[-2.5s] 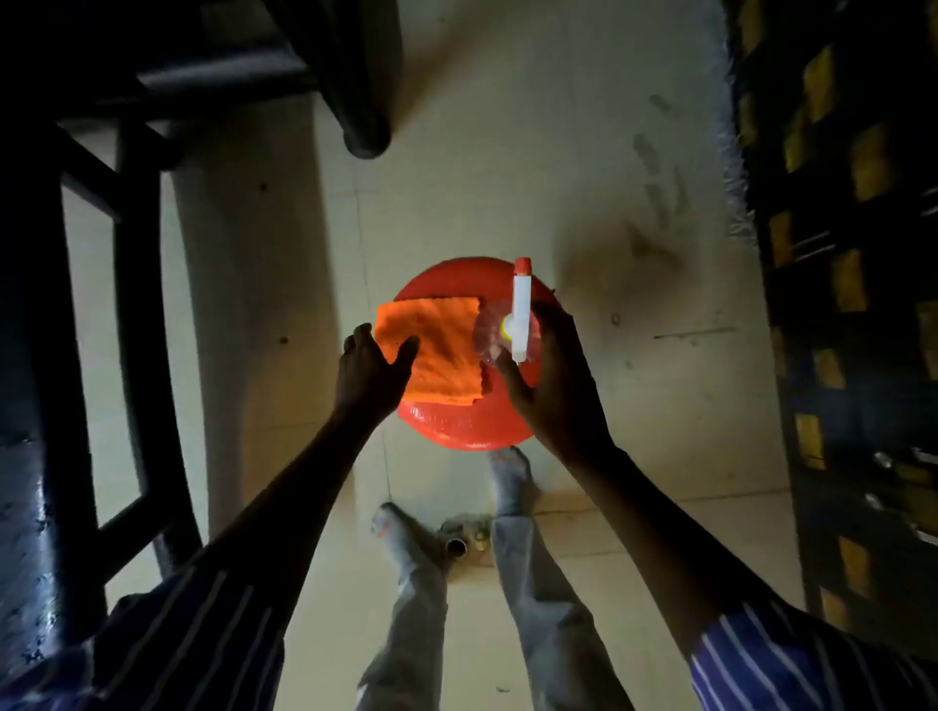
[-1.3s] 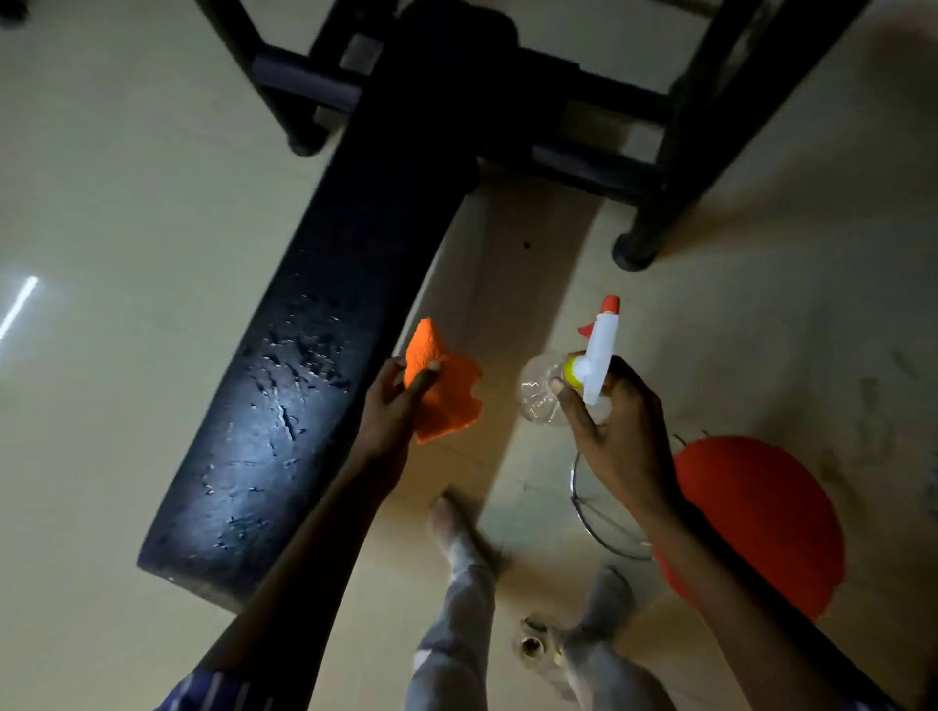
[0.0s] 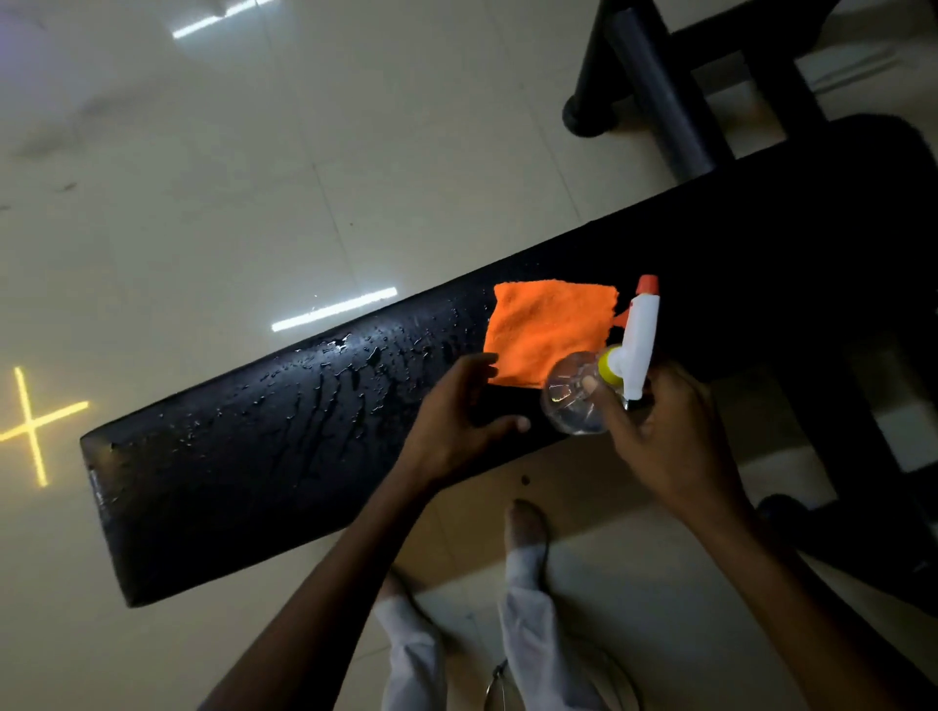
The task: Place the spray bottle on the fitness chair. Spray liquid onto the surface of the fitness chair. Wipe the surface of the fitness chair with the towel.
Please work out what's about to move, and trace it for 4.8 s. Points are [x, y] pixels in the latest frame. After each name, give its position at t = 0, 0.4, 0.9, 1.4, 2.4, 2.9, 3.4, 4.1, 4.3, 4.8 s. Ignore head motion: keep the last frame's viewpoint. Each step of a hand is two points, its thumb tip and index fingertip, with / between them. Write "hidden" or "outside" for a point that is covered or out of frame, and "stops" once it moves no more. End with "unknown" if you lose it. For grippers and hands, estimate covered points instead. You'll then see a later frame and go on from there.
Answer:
orange towel: [548, 328] [548, 328] [548, 328] [548, 328] [548, 328] [548, 328] [548, 328] [548, 328] [555, 334] [497, 327]
clear spray bottle with white and red trigger head: [601, 372] [528, 402] [477, 477] [517, 493] [230, 625] [298, 664] [468, 625] [657, 517] [692, 432] [633, 304]
left hand: [525, 427]/[496, 367] [520, 495]/[482, 415] [461, 562]/[441, 508] [360, 476]/[315, 425] [170, 569]/[119, 531] [181, 566]/[129, 526] [334, 506]/[291, 448] [525, 383]/[492, 350] [535, 321]/[492, 319] [483, 300]/[475, 300]
right hand: [595, 387]/[612, 366] [507, 407]/[515, 396] [399, 394]/[411, 386] [430, 408]/[454, 370] [106, 561]/[130, 563] [174, 609]/[237, 605] [391, 535]/[411, 540] [633, 437]/[641, 427] [666, 370]/[683, 381] [606, 256]/[626, 262]

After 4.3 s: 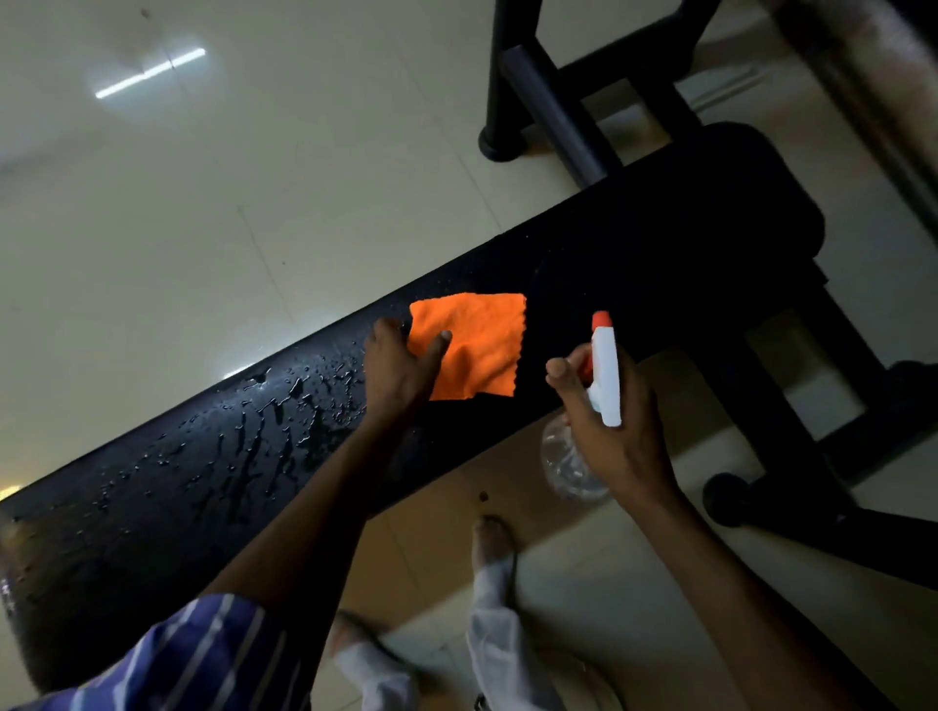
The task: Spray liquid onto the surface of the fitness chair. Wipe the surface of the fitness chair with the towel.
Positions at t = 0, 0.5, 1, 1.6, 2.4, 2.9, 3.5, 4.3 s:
orange towel: [472, 344] [406, 343] [354, 411] [370, 473] [377, 373] [386, 365] [374, 337] [317, 366]
clear spray bottle with white and red trigger head: [589, 418] [529, 312] [547, 308] stops
left hand: [447, 334]/[409, 337] [385, 318]/[378, 319] [325, 391]/[316, 384] [286, 464]/[282, 438] [270, 474]/[259, 447] [288, 458]/[245, 416] [271, 472]/[224, 436] [187, 506]/[143, 466]
right hand: [550, 362]/[570, 371] [488, 264]/[509, 268] [488, 354]/[555, 313] [392, 464]/[383, 442] [364, 389]/[374, 353] [364, 383]/[358, 329] [340, 347]/[347, 302] [278, 377]/[281, 329]

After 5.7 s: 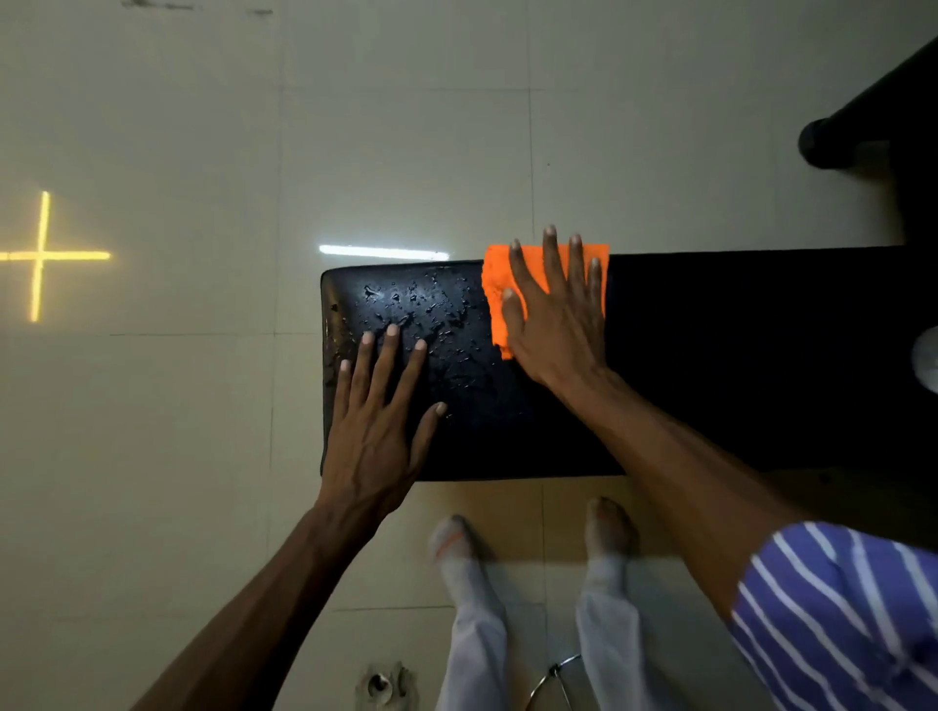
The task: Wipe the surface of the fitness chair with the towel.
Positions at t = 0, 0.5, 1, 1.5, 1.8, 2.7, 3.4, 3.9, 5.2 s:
orange towel: [542, 293] [477, 288] [411, 286] [389, 321] [411, 342] [379, 342] [379, 383] [373, 358] [431, 394]
left hand: [435, 401]/[414, 342] [423, 411]/[396, 354] [408, 431]/[376, 375] [381, 427]/[345, 383] [388, 370]/[358, 326] [398, 336]/[351, 301] [367, 383]/[317, 365] [374, 342]/[326, 317] [460, 390]/[419, 351]
right hand: [513, 290]/[519, 240] [450, 288]/[449, 236] [384, 297]/[373, 246] [375, 352]/[358, 296] [461, 326]/[445, 280] [472, 325]/[451, 274] [468, 340]/[444, 286] [471, 339]/[444, 287] [663, 365]/[678, 309]

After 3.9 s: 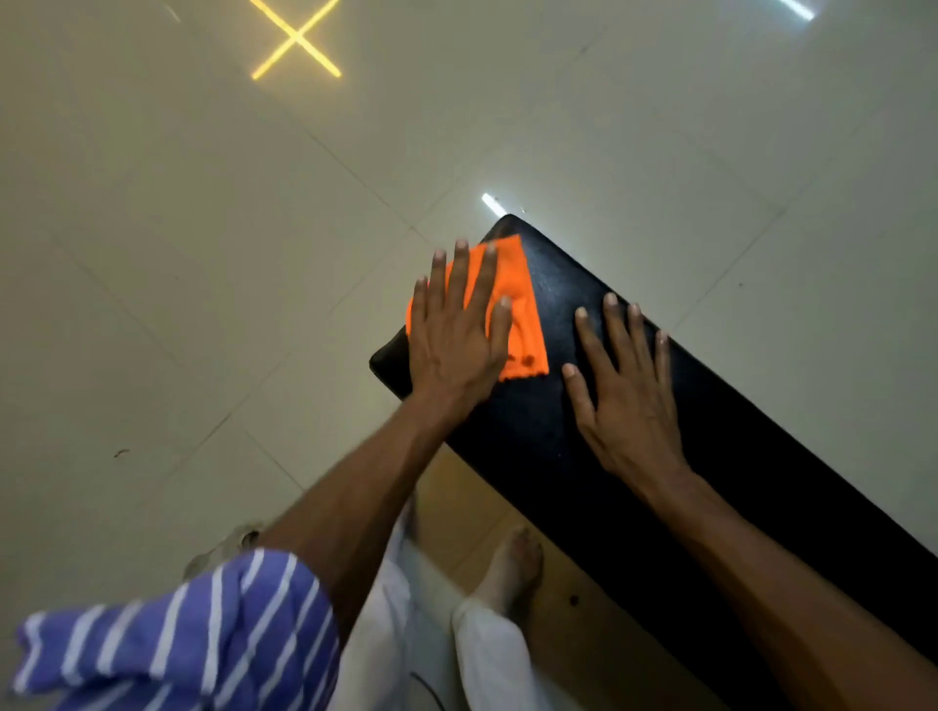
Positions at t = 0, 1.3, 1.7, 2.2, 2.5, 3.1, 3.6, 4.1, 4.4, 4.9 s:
orange towel: [487, 311] [507, 379] [544, 414] [602, 491] [626, 530] [627, 530] [659, 572] [683, 599] [801, 647] [831, 688]
left hand: [500, 300]/[482, 249] [531, 395]/[528, 338] [562, 413]/[567, 354] [622, 491]/[647, 440] [649, 554]/[675, 496] [531, 419]/[553, 364] [587, 464]/[624, 418] [599, 473]/[634, 426] [630, 494]/[668, 445] [679, 547]/[720, 498]
right hand: [575, 365]/[591, 307] [714, 531]/[770, 499] [727, 564]/[786, 530] [767, 590]/[823, 557] [768, 594]/[825, 558] [575, 482]/[619, 440] [611, 521]/[667, 493] [637, 552]/[694, 523] [775, 596]/[845, 600] [796, 636]/[867, 638]

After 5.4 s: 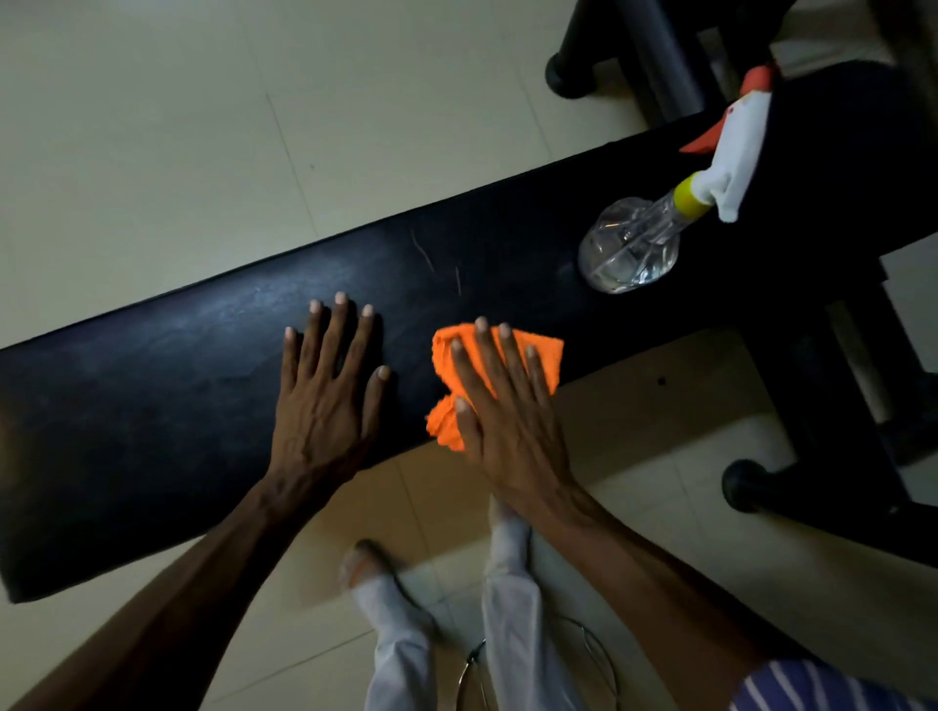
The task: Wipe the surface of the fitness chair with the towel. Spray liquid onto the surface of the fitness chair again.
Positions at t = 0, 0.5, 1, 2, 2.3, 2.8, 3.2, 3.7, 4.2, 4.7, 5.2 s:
orange towel: [492, 381] [490, 221] [487, 228] [530, 338] [562, 341] [562, 340] [529, 342] stops
clear spray bottle with white and red trigger head: [668, 216] [668, 216] [668, 216] [668, 216] [668, 216] [640, 211] [739, 318] [766, 351] [843, 355] [936, 353] outside
left hand: [376, 368]/[360, 312] [382, 334]/[360, 279] [367, 338]/[339, 288] [481, 321]/[458, 271] [554, 306]/[540, 251] [562, 303]/[552, 254] [608, 291]/[564, 231] [613, 289]/[572, 225] [696, 279]/[670, 213] [763, 273]/[755, 198] [833, 263]/[834, 192]
right hand: [463, 391]/[465, 334] [458, 210]/[467, 162] [459, 213]/[471, 164] [574, 333]/[569, 298] [673, 269]/[684, 270] [664, 119]/[664, 126] [686, 200]/[661, 182] [727, 224]/[701, 212] [833, 221]/[807, 200] outside outside

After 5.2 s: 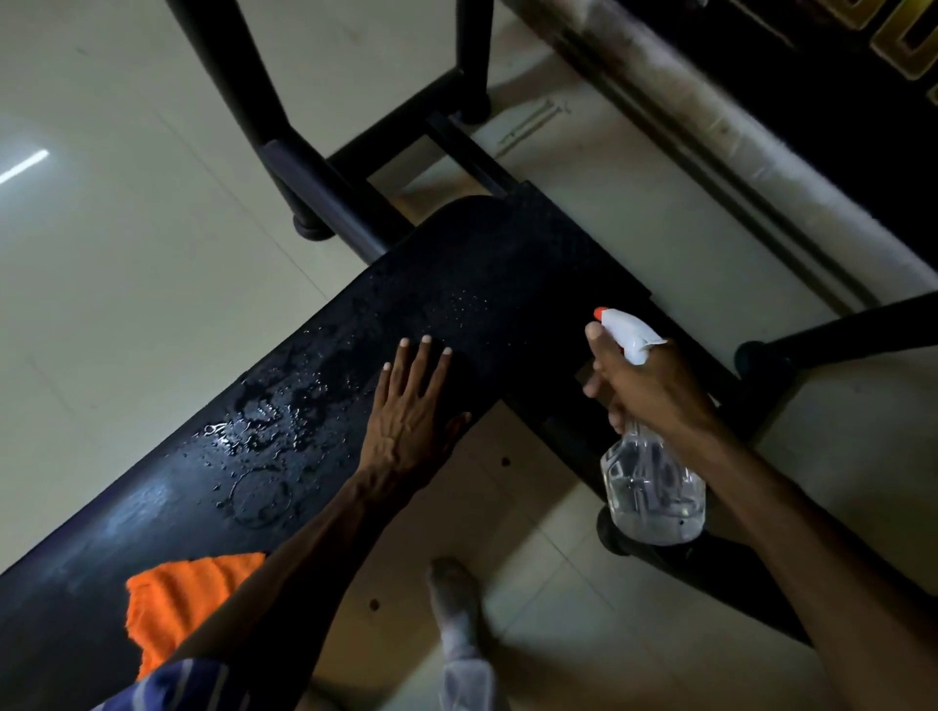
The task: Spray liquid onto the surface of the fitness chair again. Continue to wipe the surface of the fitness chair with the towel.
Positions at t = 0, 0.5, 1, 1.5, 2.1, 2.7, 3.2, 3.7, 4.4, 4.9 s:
orange towel: [186, 605] [186, 605] [186, 605] [186, 605] [186, 605] [186, 605] [186, 605] [207, 612] [132, 417] [212, 444]
clear spray bottle with white and red trigger head: [645, 437] [629, 525] [504, 621] [411, 656] [319, 645] outside outside outside stops
left hand: [468, 409]/[443, 346] [443, 435]/[419, 373] [347, 523]/[316, 465] [259, 544]/[208, 494] [189, 552]/[137, 505] [41, 706]/outside outside outside/[54, 709] [168, 612]/[146, 572] [174, 562]/[147, 541]
right hand: [594, 320]/[595, 298] [563, 406]/[561, 396] [417, 518]/[437, 506] [317, 567]/[350, 560] [211, 557]/[270, 541] outside outside [224, 602]/[225, 555] [144, 452]/[132, 433] [201, 462]/[204, 436]

